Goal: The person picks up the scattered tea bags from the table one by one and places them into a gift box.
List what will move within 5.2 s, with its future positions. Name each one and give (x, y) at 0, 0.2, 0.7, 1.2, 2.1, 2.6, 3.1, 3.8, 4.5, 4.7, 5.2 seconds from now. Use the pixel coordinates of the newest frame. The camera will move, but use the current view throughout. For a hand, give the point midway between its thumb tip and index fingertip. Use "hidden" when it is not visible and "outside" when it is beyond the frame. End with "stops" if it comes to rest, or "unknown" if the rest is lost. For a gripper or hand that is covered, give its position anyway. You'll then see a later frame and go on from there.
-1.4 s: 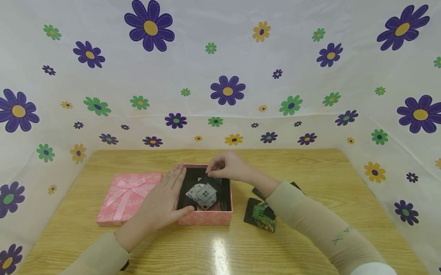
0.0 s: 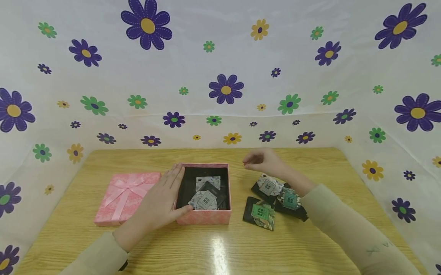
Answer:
grey-white and black tea bag: (267, 188) (267, 188) (267, 188) (266, 187) (267, 187) (269, 183) (264, 168) (240, 158) (212, 173) (209, 180) (208, 187)
right hand: (245, 165) (252, 165) (264, 169) (266, 173) (264, 178) (265, 171) (262, 153) (238, 142) (209, 156) (205, 163) (204, 170)

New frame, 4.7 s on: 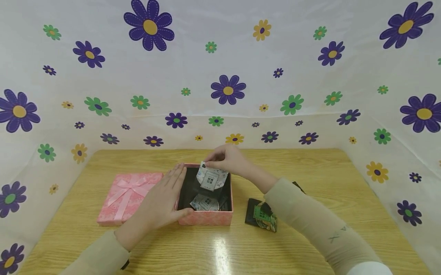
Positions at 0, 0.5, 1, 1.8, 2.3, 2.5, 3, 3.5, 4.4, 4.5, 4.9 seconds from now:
grey-white and black tea bag: (211, 180) (210, 188) (210, 194) stops
green and black tea bag: (261, 215) (261, 215) (261, 215) (261, 215) (261, 215) (261, 215) (261, 213) (261, 214) (261, 210) (259, 207) (257, 186)
right hand: (207, 163) (206, 171) (212, 166) (241, 173) (250, 192) (251, 198) (255, 197) (254, 201) (256, 192) (257, 189) (259, 172)

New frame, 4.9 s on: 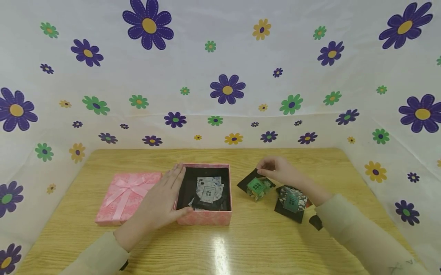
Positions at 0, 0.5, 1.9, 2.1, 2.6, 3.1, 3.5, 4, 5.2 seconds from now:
green and black tea bag: (256, 186) (254, 164) (210, 188) (210, 189) (205, 195) stops
right hand: (258, 172) (255, 149) (208, 173) (207, 173) (217, 168) (243, 166) (264, 166) (281, 176) (284, 190)

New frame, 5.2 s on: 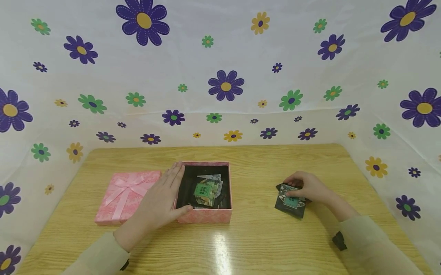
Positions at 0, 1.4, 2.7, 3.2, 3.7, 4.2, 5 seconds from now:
teal and black tea bag: (291, 202) (292, 197) (233, 162) (211, 173) (208, 182) (212, 186) (214, 192)
right hand: (284, 187) (286, 180) (227, 148) (206, 159) (203, 169) (209, 167) (243, 161)

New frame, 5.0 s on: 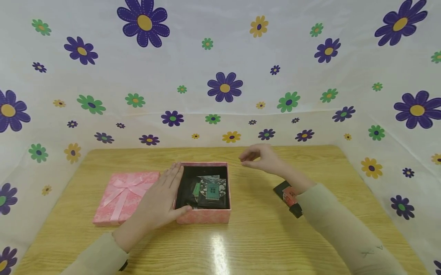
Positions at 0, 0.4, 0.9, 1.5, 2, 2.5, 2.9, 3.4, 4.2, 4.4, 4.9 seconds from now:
red and black tea bag: (288, 195) (288, 195) (288, 195) (288, 195) (291, 194) (291, 194) (291, 194) (291, 188) (277, 166) (272, 161) (249, 154)
right hand: (242, 162) (266, 164) (285, 171) (289, 178) (287, 180) (287, 180) (288, 178) (289, 172) (279, 150) (272, 146) (250, 136)

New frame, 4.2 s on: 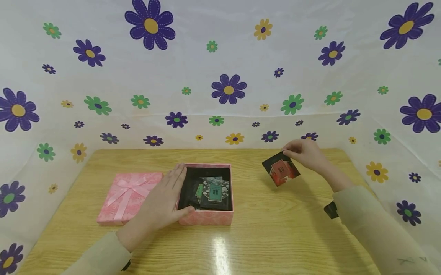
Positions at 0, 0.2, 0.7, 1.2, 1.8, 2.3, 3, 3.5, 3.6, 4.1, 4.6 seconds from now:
red and black tea bag: (280, 168) (275, 163) (252, 156) (229, 156) (213, 175) (211, 186) (212, 198) stops
right hand: (282, 152) (275, 148) (253, 138) (229, 137) (212, 155) (207, 167) (207, 167) (208, 168) (207, 169) (191, 177) (162, 197)

